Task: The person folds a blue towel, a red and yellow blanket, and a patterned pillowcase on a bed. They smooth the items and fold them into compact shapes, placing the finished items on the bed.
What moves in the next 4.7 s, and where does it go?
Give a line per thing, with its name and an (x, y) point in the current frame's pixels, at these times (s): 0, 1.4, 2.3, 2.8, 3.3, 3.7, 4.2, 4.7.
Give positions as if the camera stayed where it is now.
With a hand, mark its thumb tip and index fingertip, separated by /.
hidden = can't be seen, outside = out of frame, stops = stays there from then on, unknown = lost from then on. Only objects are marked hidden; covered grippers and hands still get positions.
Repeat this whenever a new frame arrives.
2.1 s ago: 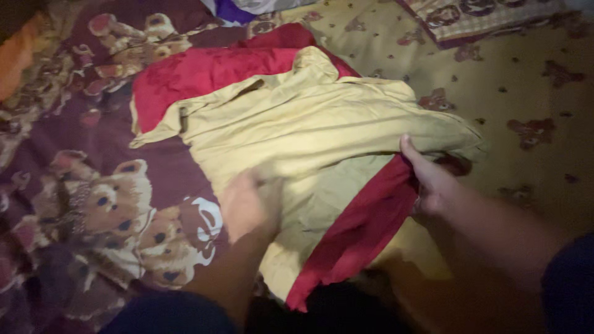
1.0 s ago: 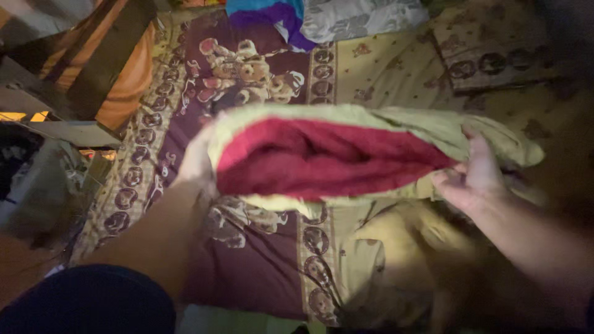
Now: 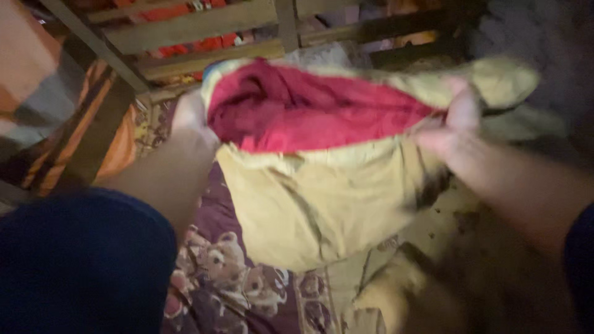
yellow and red blanket: (329, 162) (296, 206) (301, 200) (305, 219) (322, 190) (310, 174) (312, 165) (324, 168)
left hand: (214, 63)/(237, 48) (229, 265)/(220, 250) (260, 270)/(257, 253) (274, 261)/(282, 257) (266, 179)/(243, 147) (244, 169)/(222, 182) (229, 150)/(222, 166) (245, 149)/(254, 170)
right hand: (441, 74)/(415, 75) (388, 239)/(380, 248) (381, 211)/(354, 218) (402, 208)/(385, 224) (366, 175)/(381, 126) (384, 178)/(396, 186) (393, 144)/(395, 159) (409, 169)/(403, 199)

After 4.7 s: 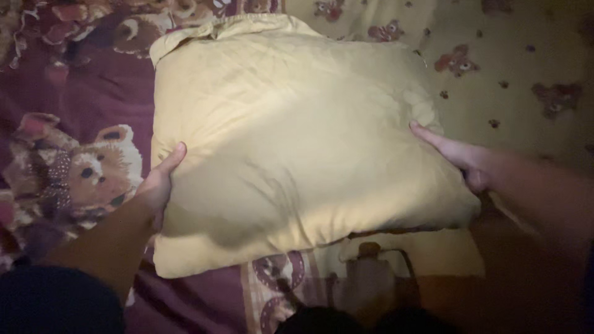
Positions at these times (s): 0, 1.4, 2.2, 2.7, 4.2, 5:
yellow and red blanket: (302, 144) hidden outside outside outside outside
yellow crown-shaped pillow: hidden hidden hidden hidden (517, 163) (512, 187)
left hand: (183, 145)/(208, 165) outside outside outside (464, 141)/(413, 93) (477, 150)/(443, 156)
right hand: (415, 124)/(406, 161) outside outside outside (536, 236)/(532, 233) (530, 234)/(525, 242)

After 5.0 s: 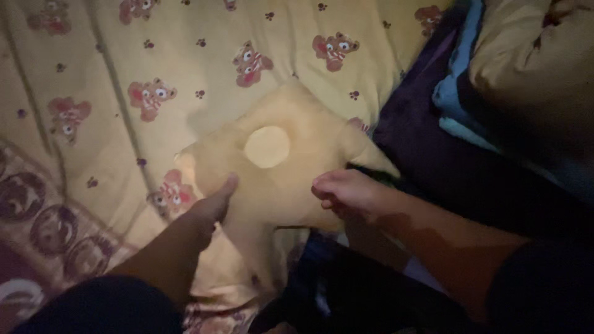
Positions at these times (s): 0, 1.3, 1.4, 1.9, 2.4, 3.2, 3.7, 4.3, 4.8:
yellow crown-shaped pillow: (277, 172) (487, 118) (507, 106) (528, 66) (515, 39) (516, 38) hidden hidden hidden
left hand: (234, 177)/(234, 189) (410, 114)/(416, 122) (444, 106)/(449, 105) (470, 96)/(447, 116) (467, 99)/(445, 104) (354, 83)/(338, 94) (268, 118)/(253, 120) (147, 125)/(145, 127) (27, 83)/(42, 93)
right hand: (317, 186)/(321, 195) outside outside outside (586, 83)/outside (462, 54)/(468, 25) (320, 103)/(312, 76) (181, 121)/(176, 89) (30, 67)/(32, 47)

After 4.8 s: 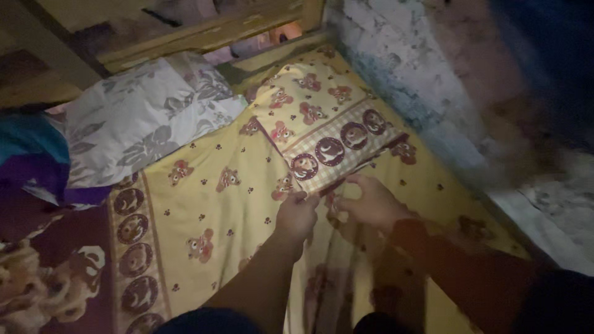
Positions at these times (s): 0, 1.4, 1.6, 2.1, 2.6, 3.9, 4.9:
teddy bear patterned pillowcase: (320, 125) (279, 69) (286, 59) (270, 56) (282, 90) (315, 96) (310, 98)
red Mickey Mouse pillow: hidden hidden hidden hidden hidden (236, 68) (227, 87)
left hand: (315, 198)/(310, 197) (274, 122)/(274, 136) (291, 110)/(294, 116) (222, 74)/(242, 93) (197, 96)/(211, 101) (248, 104)/(237, 99) (213, 96)/(224, 101)
right hand: (334, 205)/(338, 185) (298, 113)/(294, 126) (312, 94)/(302, 110) (326, 68)/(319, 81) (362, 96)/(361, 103) (267, 114)/(267, 105) (258, 106)/(260, 99)

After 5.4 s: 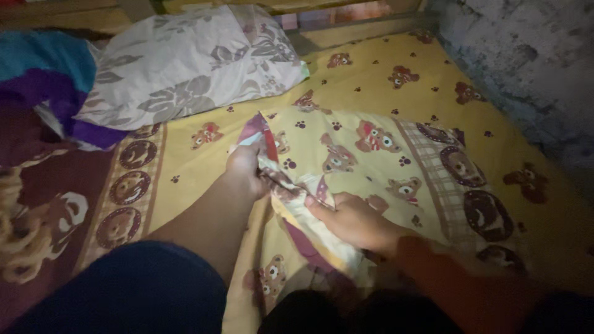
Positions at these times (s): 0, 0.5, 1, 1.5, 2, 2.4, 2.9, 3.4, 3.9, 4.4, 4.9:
teddy bear patterned pillowcase: (385, 186) (376, 175) (365, 186) (389, 181) (387, 190) (392, 201) (403, 194) (407, 205) (412, 190) (418, 223) (428, 212)
red Mickey Mouse pillow: (270, 145) (276, 126) (297, 155) (306, 171) (290, 167) (292, 176) (303, 192) (289, 217) (322, 217) (332, 219) (343, 203)
left hand: (259, 144)/(267, 143) (280, 151)/(291, 147) (303, 203)/(290, 151) (282, 212)/(279, 194) (284, 180)/(292, 206) (299, 173)/(279, 198) (271, 160)/(266, 177) (264, 151)/(273, 162) (315, 189)/(310, 163) (319, 108)/(329, 114) (351, 140)/(354, 108)
right hand: (310, 203)/(327, 223) (302, 157)/(327, 169) (323, 162)/(327, 172) (378, 138)/(381, 131) (308, 240)/(308, 223) (301, 285)/(305, 275) (352, 233)/(357, 226) (320, 297)/(331, 279) (318, 145)/(340, 113) (330, 97)/(345, 100) (398, 91)/(402, 93)

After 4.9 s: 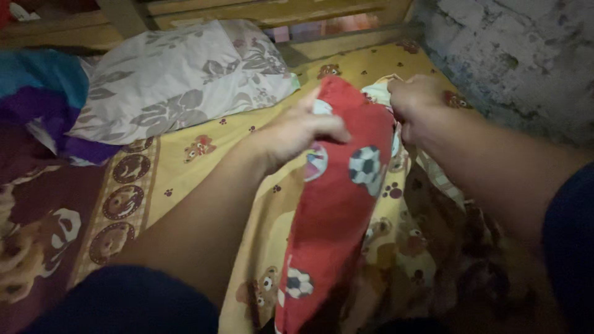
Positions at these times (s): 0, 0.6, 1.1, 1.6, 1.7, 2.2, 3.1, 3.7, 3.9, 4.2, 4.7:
teddy bear patterned pillowcase: (418, 204) (396, 191) (392, 190) (384, 187) (384, 180) (374, 179) (354, 175) (325, 183) (325, 187) (326, 195) (323, 206)
red Mickey Mouse pillow: (332, 195) (285, 204) (268, 210) (261, 164) (257, 157) (266, 145) (231, 119) (212, 132) (218, 145) (216, 155) (195, 189)
left hand: (339, 133)/(341, 101) (291, 143)/(271, 119) (279, 216)/(290, 233) (260, 134)/(273, 145) (250, 129)/(269, 137) (282, 151)/(283, 146) (233, 109)/(246, 113) (181, 124)/(196, 125) (183, 142)/(207, 146) (217, 170)/(209, 184) (196, 211)/(192, 220)
right hand: (386, 86)/(390, 88) (350, 181)/(357, 171) (318, 264)/(318, 205) (325, 214)/(335, 204) (322, 219)/(332, 205) (322, 205)/(329, 204) (319, 210)/(330, 209) (379, 191)/(403, 184) (415, 222)/(415, 219) (427, 217)/(425, 228) (447, 214)/(451, 226)

